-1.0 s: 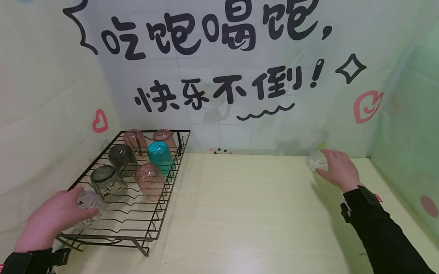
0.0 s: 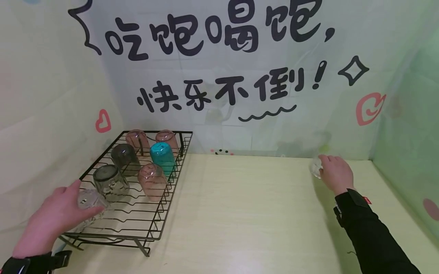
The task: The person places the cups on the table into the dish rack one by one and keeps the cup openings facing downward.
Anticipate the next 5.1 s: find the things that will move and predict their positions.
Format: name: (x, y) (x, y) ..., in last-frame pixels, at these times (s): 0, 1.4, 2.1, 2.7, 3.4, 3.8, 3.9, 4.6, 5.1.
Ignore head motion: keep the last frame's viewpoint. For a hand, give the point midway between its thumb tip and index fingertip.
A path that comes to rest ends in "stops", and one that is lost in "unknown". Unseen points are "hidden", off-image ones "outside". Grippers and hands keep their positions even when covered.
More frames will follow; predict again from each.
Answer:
clear faceted glass cup: (322, 163) (314, 171) (298, 166) (283, 161) (271, 159) (264, 159) (260, 160) (254, 162) (250, 164)
left hand: (93, 190) (132, 176) (157, 174) (174, 170) (192, 169) (202, 170) (206, 170) (230, 166) (235, 164)
right hand: (314, 163) (311, 172) (299, 170) (287, 168) (277, 168) (270, 170) (268, 171) (264, 176) (261, 179)

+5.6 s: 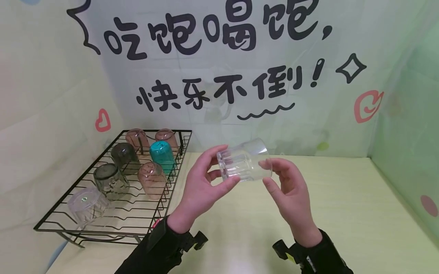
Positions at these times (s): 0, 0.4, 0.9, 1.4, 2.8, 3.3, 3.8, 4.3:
clear faceted glass cup: (244, 161) (234, 159) (220, 155) (204, 153) (162, 162) (153, 170) (143, 178) (139, 187)
left hand: (229, 162) (219, 159) (206, 155) (191, 152) (154, 156) (148, 163) (142, 169) (139, 179)
right hand: (261, 170) (264, 169) (268, 171) (270, 173) (276, 182) (276, 184) (280, 185) (280, 187)

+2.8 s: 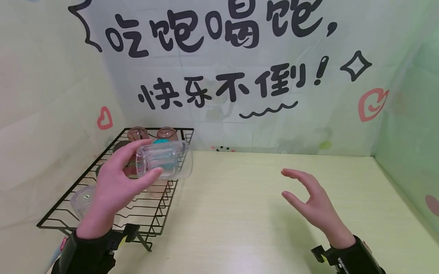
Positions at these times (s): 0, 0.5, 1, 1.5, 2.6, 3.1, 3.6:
clear faceted glass cup: (163, 161) (155, 169) (145, 177) (140, 186) (140, 200) (142, 203) hidden
left hand: (156, 155) (150, 161) (144, 168) (141, 178) (142, 190) (144, 196) unknown
right hand: (278, 181) (278, 183) (282, 185) (282, 186) stops

